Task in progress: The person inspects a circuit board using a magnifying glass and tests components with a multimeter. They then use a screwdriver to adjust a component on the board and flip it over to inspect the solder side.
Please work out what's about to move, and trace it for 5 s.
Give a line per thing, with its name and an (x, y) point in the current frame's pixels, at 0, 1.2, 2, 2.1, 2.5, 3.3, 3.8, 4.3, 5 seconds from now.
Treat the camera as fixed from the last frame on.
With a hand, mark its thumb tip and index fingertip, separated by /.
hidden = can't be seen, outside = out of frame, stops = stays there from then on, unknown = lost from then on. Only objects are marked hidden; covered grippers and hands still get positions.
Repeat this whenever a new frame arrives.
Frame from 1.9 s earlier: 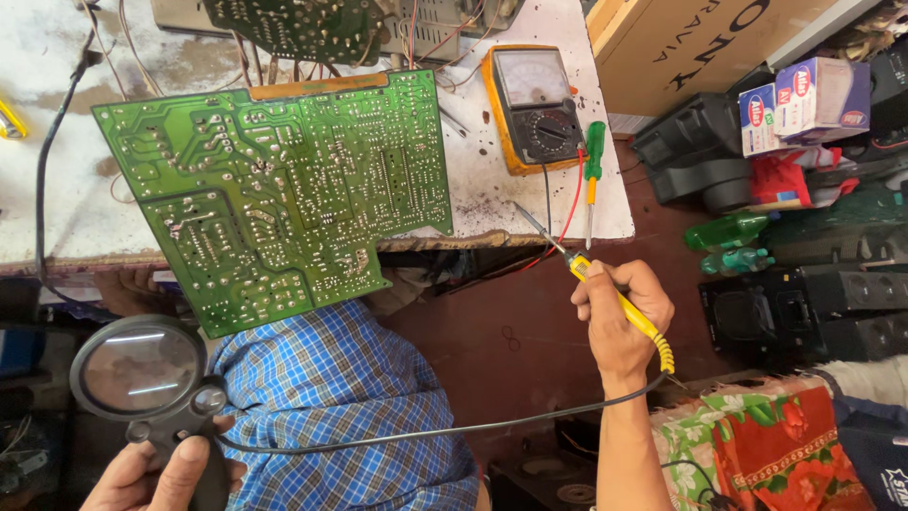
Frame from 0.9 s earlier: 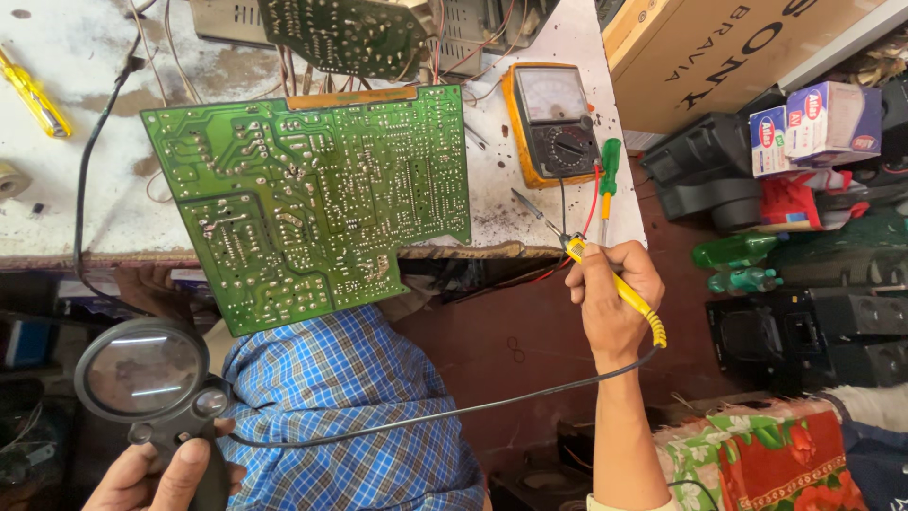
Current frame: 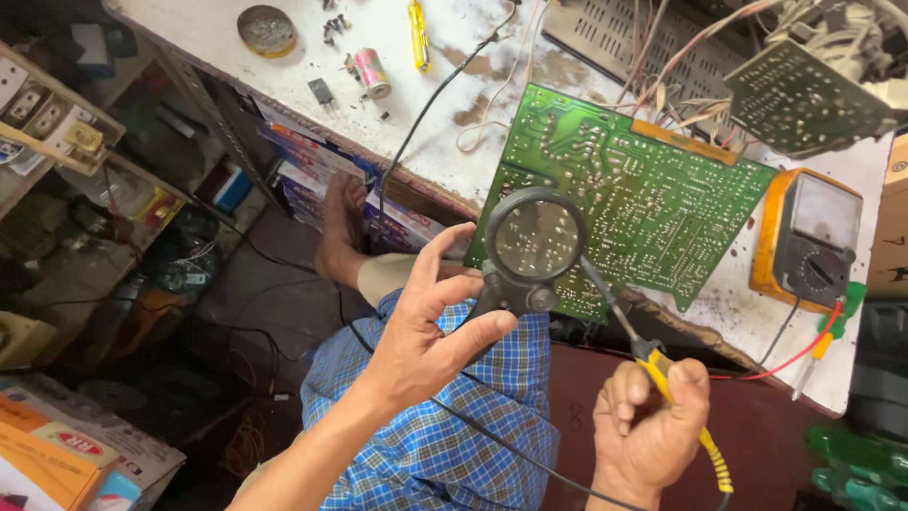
black magnifying glass: (522, 273) (534, 288) (535, 289) (535, 289) (536, 290) (534, 288) (529, 285) (475, 280) (458, 273)
yellow soldering iron: (663, 372) (625, 327) (623, 330) (622, 330) (623, 330) (609, 334) (690, 376) (799, 437) (752, 371)
left hand: (508, 328)/(507, 294) (515, 346)/(495, 307) (516, 346)/(498, 309) (515, 346)/(497, 309) (516, 348)/(497, 308) (516, 345)/(496, 308) (515, 342)/(509, 306) (477, 333)/(487, 291) (465, 324)/(466, 301)
right hand: (688, 374)/(677, 381) (643, 322)/(639, 333) (644, 328)/(636, 341) (644, 330)/(636, 342) (643, 326)/(637, 343) (628, 325)/(622, 342) (722, 368)/(687, 364) (815, 436)/(809, 446) (762, 361)/(748, 377)

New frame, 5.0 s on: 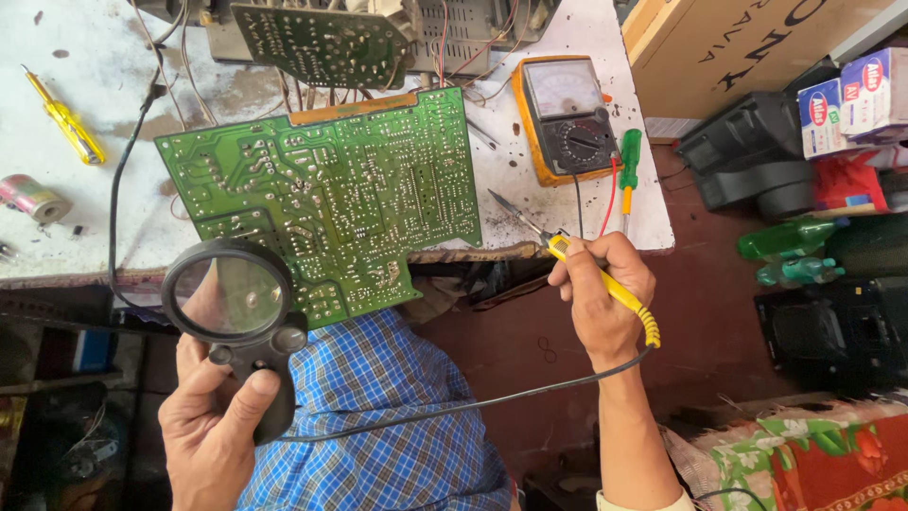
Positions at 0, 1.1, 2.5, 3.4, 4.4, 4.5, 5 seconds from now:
black magnifying glass: (241, 334) (293, 311) (310, 309) stops
yellow soldering iron: (573, 255) (520, 305) (437, 294) (434, 292) (441, 296) (441, 295) (432, 303)
left hand: (275, 376)/(271, 352) (300, 368)/(292, 338) (313, 372)/(300, 340) stops
right hand: (575, 243)/(573, 262) (540, 292)/(539, 304) (451, 282)/(450, 290) (448, 282)/(448, 292) (455, 284)/(453, 295) (456, 284)/(454, 296) (445, 292)/(443, 304)

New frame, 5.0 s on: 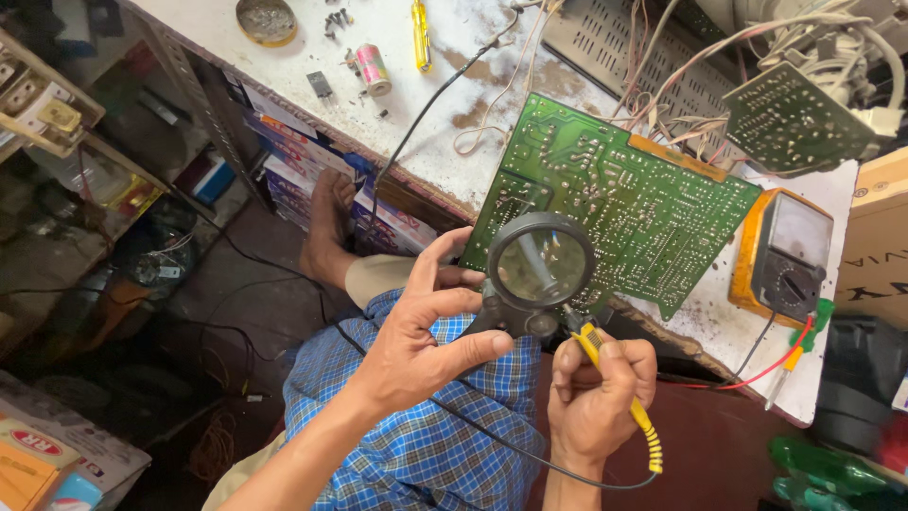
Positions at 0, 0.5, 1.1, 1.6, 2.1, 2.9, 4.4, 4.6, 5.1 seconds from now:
black magnifying glass: (525, 297) (495, 294) (456, 281) (462, 284) (514, 293) (525, 296) stops
yellow soldering iron: (594, 346) (764, 429) (731, 395) (726, 383) (750, 440) (610, 347) (609, 352) (603, 348) (599, 349)
left hand: (503, 352)/(496, 313) (481, 347)/(489, 311) (460, 335)/(458, 307) (464, 337)/(462, 308) (495, 342)/(491, 311) (508, 350)/(505, 314) stops
right hand: (615, 345)/(604, 353) (791, 439)/(782, 444) (740, 383)/(728, 401) (736, 373)/(727, 393) (782, 447)/(765, 458) (632, 342)/(615, 345) (629, 351)/(619, 357) (624, 347)/(614, 355) (622, 347)/(608, 354)

